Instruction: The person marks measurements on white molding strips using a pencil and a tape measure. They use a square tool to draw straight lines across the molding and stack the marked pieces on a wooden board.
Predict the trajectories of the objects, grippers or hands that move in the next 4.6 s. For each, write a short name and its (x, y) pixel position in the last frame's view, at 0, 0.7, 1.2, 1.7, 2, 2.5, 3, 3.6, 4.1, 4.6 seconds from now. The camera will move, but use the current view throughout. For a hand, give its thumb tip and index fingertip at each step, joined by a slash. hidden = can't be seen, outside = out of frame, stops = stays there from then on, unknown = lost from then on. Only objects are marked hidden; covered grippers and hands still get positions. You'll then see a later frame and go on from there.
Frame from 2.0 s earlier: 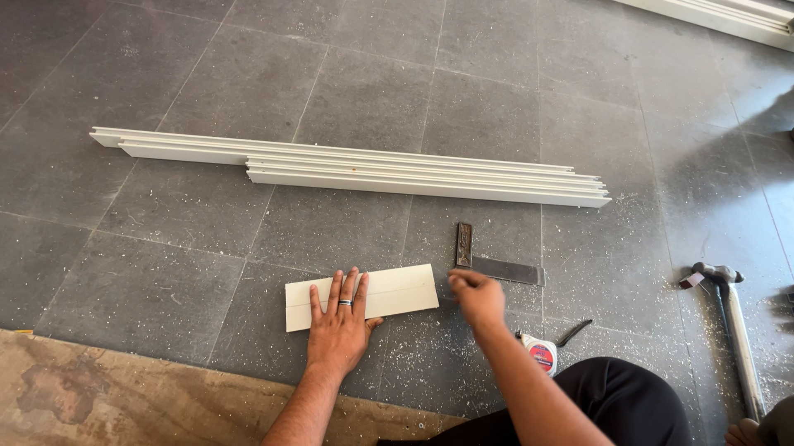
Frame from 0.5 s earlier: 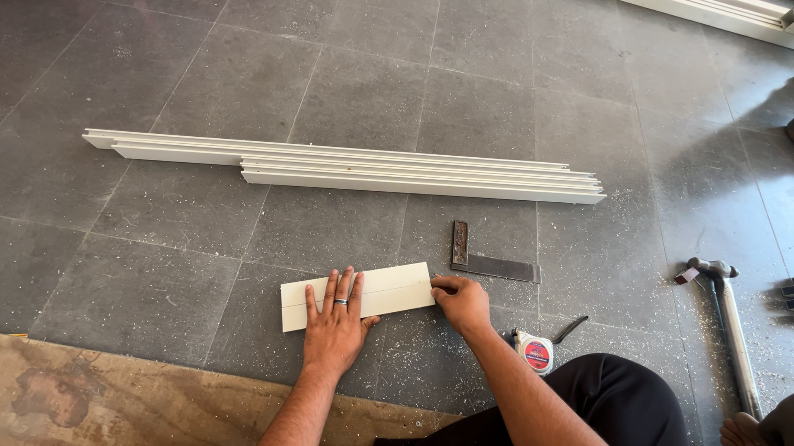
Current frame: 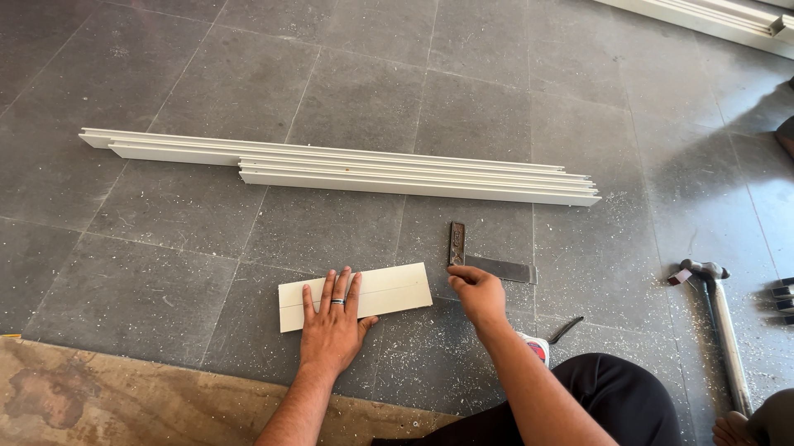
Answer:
blue and white tape measure: (536, 351) (511, 345) (417, 361) (489, 299) (487, 289) (483, 281) (482, 280) (469, 283) (452, 286) (441, 288)
left hand: (376, 318)/(357, 275) (381, 316)/(361, 272) (402, 351)/(401, 345) (261, 326)/(261, 331) (269, 320)/(267, 324) (275, 318)/(271, 322) stops
right hand: (452, 280)/(452, 269) (504, 363)/(510, 320) (424, 371)/(401, 334) (479, 303)/(470, 293) (482, 294)/(474, 285) (480, 291)/(472, 282) (477, 290)/(470, 282) (454, 288)/(459, 285) (442, 292)/(445, 288) (439, 291)/(432, 289)

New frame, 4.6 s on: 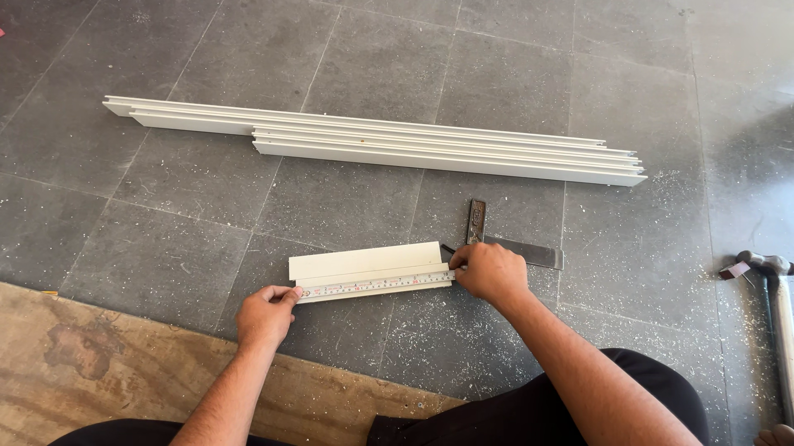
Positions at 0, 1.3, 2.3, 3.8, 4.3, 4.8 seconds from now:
left hand: (299, 291)/(295, 297) (366, 305)/(353, 277) (450, 324)/(441, 280) (415, 327)/(414, 283) (407, 313)/(401, 284) (308, 289)/(290, 291)

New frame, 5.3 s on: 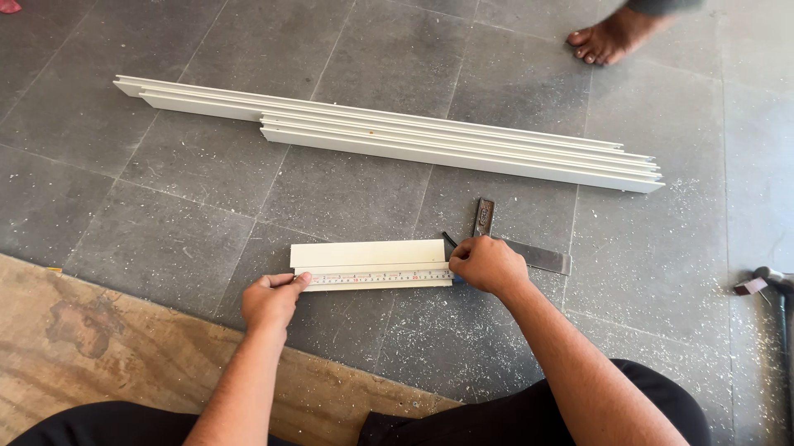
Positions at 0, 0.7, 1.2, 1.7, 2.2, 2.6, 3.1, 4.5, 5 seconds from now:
blue and white tape measure: (459, 274) (487, 287) (402, 293) (399, 282) (467, 265) (470, 260) (464, 263) stops
small orange pencil: hidden (421, 232) (399, 244) (377, 255) hidden hidden hidden hidden hidden
right hand: (456, 266)/(456, 263) (413, 246)/(413, 230) (403, 285)/(403, 279) (374, 293)/(377, 266) (464, 273)/(463, 254) (463, 271)/(460, 255) (454, 257)/(457, 251) (459, 258)/(460, 251) (453, 252)/(458, 250)

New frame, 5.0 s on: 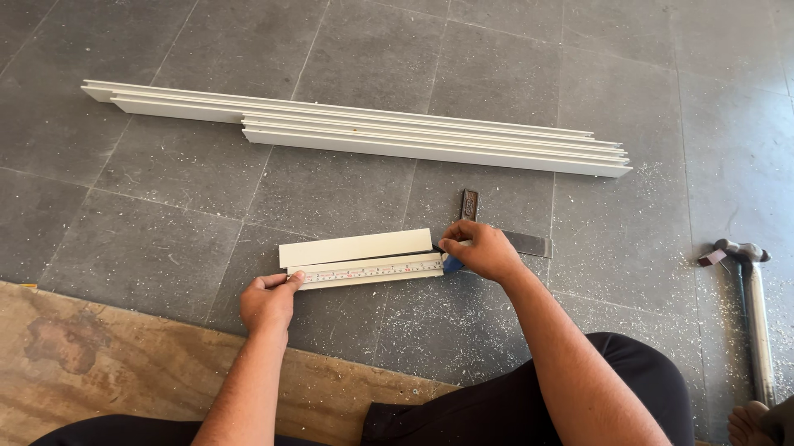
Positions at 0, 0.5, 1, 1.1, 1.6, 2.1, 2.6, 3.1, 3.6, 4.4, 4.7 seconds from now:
blue and white tape measure: (455, 259) (453, 260) (472, 253) (472, 252) (469, 250) (462, 252) stops
small orange pencil: hidden hidden (418, 225) (422, 221) (420, 243) (387, 264) (380, 262) stops
right hand: (443, 245)/(447, 242) (452, 251)/(444, 239) (420, 244)/(409, 231) (417, 234)/(413, 221) (426, 232)/(416, 240) (383, 267)/(383, 260) (376, 266)/(374, 260) stops

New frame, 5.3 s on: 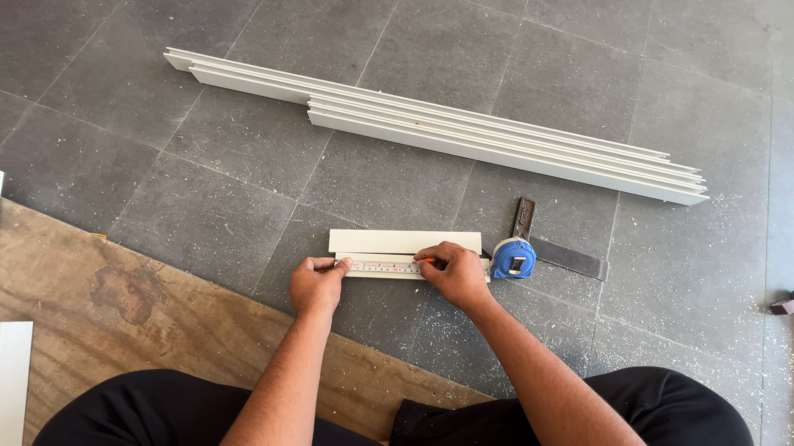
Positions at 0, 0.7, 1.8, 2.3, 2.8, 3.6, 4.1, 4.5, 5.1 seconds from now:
blue and white tape measure: (514, 259) (514, 258) (512, 258) (519, 252) (501, 252) (512, 246) (456, 294) (418, 329) (399, 317)
small orange pencil: (427, 260) (427, 260) (429, 256) (475, 235) hidden hidden hidden hidden hidden
left hand: (347, 262)/(335, 265) (347, 262)/(335, 265) (346, 262)/(334, 265) (348, 261)/(333, 265) (348, 260)/(335, 264) (350, 261)/(337, 264) (343, 256)/(328, 246) (415, 302)/(411, 283) (400, 340)/(389, 296)
right hand: (421, 265)/(420, 260) (421, 264)/(419, 260) (424, 258)/(422, 253) (475, 236)/(469, 227) (490, 251)/(492, 232) (496, 253)/(526, 224) (432, 307)/(464, 265) (413, 323)/(424, 305) (426, 316)/(411, 309)

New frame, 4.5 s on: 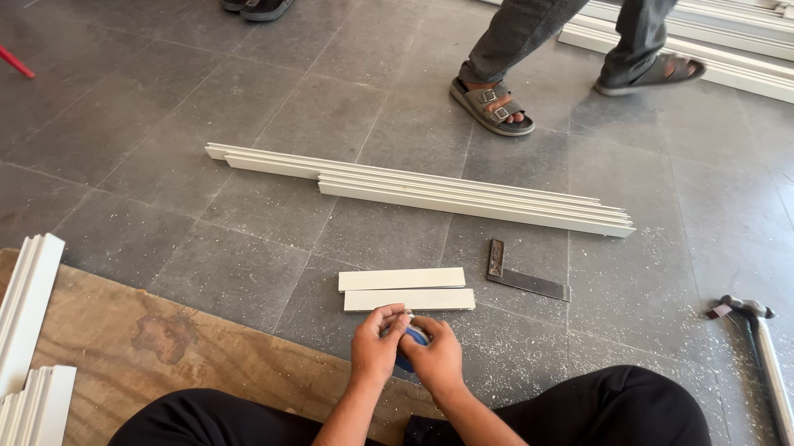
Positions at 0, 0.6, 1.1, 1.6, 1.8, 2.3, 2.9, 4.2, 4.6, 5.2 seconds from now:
blue and white tape measure: (411, 343) (394, 336) (390, 340) (331, 318) (336, 322) (327, 328) (315, 329) (302, 325) stops
short white molding strip: (409, 300) (409, 300) (409, 300) (409, 300) (407, 310) (405, 315) (399, 313) (394, 310) stops
left hand: (406, 319)/(401, 307) (397, 355)/(384, 320) (393, 354)/(388, 332) (347, 318)/(339, 306) (349, 328)/(345, 323) (334, 328)/(334, 327) (331, 323)/(332, 323) (327, 326)/(320, 316) stops
right hand: (406, 337)/(413, 323) (416, 330)/(403, 329) (405, 333)/(403, 337) (484, 290)/(485, 298) (481, 294)/(483, 300) (466, 291)/(471, 294) (452, 293)/(465, 292) (445, 289)/(459, 290) stops

